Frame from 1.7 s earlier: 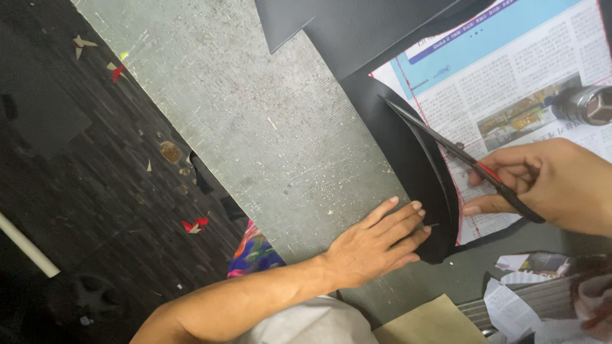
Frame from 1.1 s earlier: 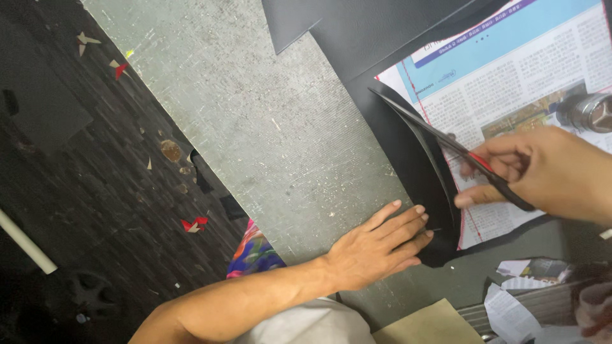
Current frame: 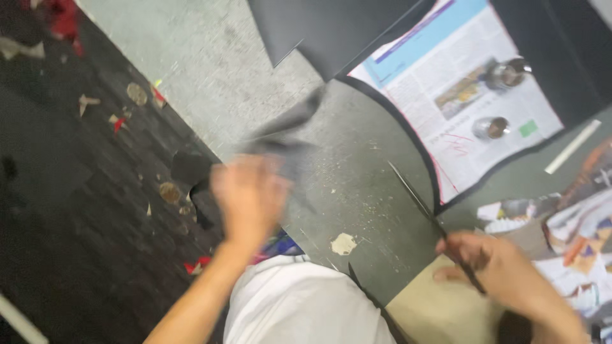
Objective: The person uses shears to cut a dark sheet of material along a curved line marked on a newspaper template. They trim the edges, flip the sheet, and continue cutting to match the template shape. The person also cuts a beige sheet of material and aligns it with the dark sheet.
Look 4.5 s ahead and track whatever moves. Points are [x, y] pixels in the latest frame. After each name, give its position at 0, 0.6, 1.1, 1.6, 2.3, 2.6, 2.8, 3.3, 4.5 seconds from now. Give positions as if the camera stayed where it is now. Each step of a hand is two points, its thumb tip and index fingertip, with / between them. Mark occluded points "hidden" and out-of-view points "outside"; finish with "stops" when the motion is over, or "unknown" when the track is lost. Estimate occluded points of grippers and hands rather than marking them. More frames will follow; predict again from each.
shears with red and black handles: [438, 229] [364, 268] [500, 242] [606, 191] [592, 166] [586, 169] [589, 168] [582, 157] [604, 105]
left hand: [282, 186]/[270, 167] [329, 132]/[343, 106] [394, 122]/[416, 95] [439, 121]/[456, 65] [438, 122]/[454, 63] [436, 125]/[452, 65] [437, 126]/[454, 67] stops
right hand: [439, 273]/[444, 249] [338, 299]/[347, 286] [461, 262]/[467, 254] [570, 229]/[574, 212] [580, 211]/[581, 188] [570, 210]/[568, 190] [574, 210]/[575, 188] [573, 202]/[576, 182] [576, 151]/[584, 134]

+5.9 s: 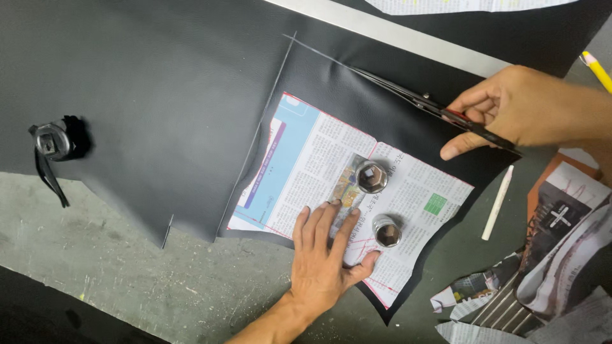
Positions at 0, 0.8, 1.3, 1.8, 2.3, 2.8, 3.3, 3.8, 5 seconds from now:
shears with red and black handles: [435, 109] [366, 82] [465, 145] [507, 316] outside outside outside [478, 321] outside
newspaper template: [351, 193] [351, 193] [351, 193] [351, 193] [307, 210] [311, 251] [287, 298] [294, 310] [286, 304]
dark panel with beige backing: [362, 177] [362, 177] [362, 177] [362, 177] [313, 194] [307, 234] [276, 286] [282, 300] [272, 301]
wide metal socket: [372, 177] [372, 177] [372, 177] [372, 177] [372, 177] [302, 230] [264, 291] [266, 311] [261, 317]
narrow metal socket: [386, 232] [386, 232] [386, 232] [386, 232] [386, 232] [337, 271] [310, 301] [316, 319] [312, 311]
left hand: [377, 257]/[353, 214] [380, 260]/[355, 218] [369, 279]/[353, 234] [236, 230]/[223, 209] [235, 188]/[221, 154] [229, 261]/[235, 258] [229, 343]/[232, 331] outside outside
right hand: [443, 160]/[449, 133] [391, 134]/[402, 111] [468, 176]/[488, 141] [487, 314]/[524, 295] [384, 331]/[413, 318] [292, 323]/[307, 309] outside [463, 329]/[489, 314] outside

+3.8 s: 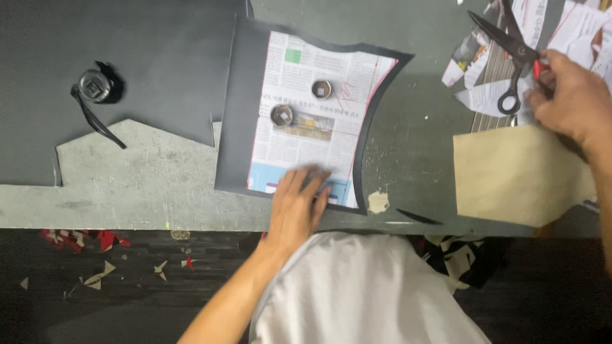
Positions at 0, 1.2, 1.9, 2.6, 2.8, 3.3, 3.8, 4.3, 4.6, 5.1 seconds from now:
shears with red and black handles: [523, 54] [388, 233] [390, 246] [382, 230] stops
left hand: [326, 192]/[326, 173] [340, 205]/[356, 193] [343, 204]/[358, 194] [345, 202]/[355, 189] stops
right hand: [528, 100]/[549, 65] [389, 276]/[381, 246] [394, 285]/[385, 263] [370, 279]/[375, 256] [370, 278]/[375, 255] stops

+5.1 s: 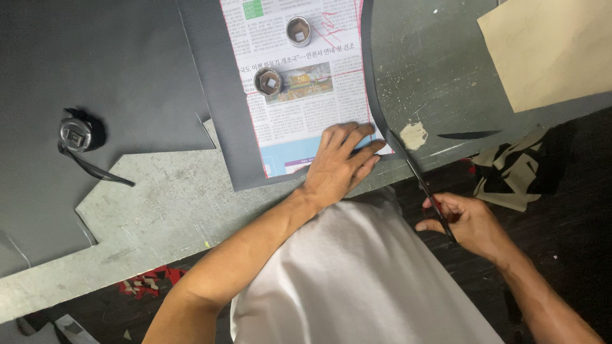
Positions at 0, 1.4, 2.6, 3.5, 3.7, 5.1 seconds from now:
shears with red and black handles: [421, 180] [410, 173] [406, 170] [399, 168] [399, 168] [394, 167]
right hand: [421, 231]/[426, 211] [407, 221]/[414, 204] [396, 216]/[405, 200] [384, 207]/[395, 194] [385, 208]/[395, 196] [372, 196]/[382, 185]

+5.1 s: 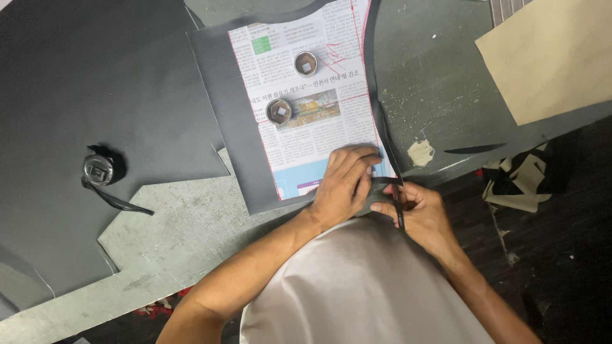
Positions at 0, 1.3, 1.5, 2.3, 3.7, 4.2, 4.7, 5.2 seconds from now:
shears with red and black handles: [395, 178] [420, 152] [424, 146] [464, 117] [459, 147] stops
newspaper template: [309, 104] [309, 104] [317, 108] [296, 118] [296, 118] [314, 140] outside outside
dark panel with beige backing: [294, 108] [294, 108] [300, 113] [280, 109] [294, 130] [291, 138] [267, 164] [270, 166]
narrow metal socket: [306, 64] [306, 64] [306, 64] [288, 69] hidden [440, 71] stops
left hand: [367, 172]/[378, 160] [370, 172]/[379, 164] [372, 171]/[379, 164] [304, 78]/[288, 51] [277, 219]/[268, 195] [266, 221]/[270, 210] [220, 183]/[217, 177] [225, 179]/[217, 170]
right hand: [376, 207]/[384, 196] [391, 181]/[400, 175] [402, 182]/[412, 171] [459, 160]/[487, 111] [335, 29]/[335, 22] [330, 139]/[324, 136] [392, 10]/outside [286, 185]/[274, 153]

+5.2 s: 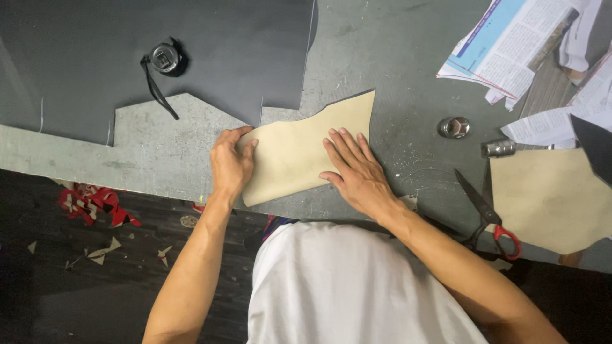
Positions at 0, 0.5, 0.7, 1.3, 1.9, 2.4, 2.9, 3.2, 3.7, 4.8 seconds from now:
shears with red and black handles: [489, 215] [489, 215] [489, 215] [489, 215] [489, 215] [489, 215] [489, 215] [492, 205] [491, 201] [401, 219]
left hand: [253, 142]/[249, 128] [244, 155]/[222, 134] [247, 161]/[221, 144] [252, 165]/[231, 148] [249, 165]/[228, 147] [297, 150]/[291, 125] [356, 124]/[365, 103] [364, 124]/[371, 98] [358, 118]/[369, 88] [353, 123]/[375, 89]
right hand: [321, 177]/[326, 140] [319, 177]/[322, 140] [320, 176]/[323, 139] [323, 179]/[324, 142] [320, 175]/[321, 139] [321, 173]/[320, 137] [369, 189]/[372, 167] [492, 223]/[505, 209] [478, 238]/[501, 211] [394, 252]/[392, 238]

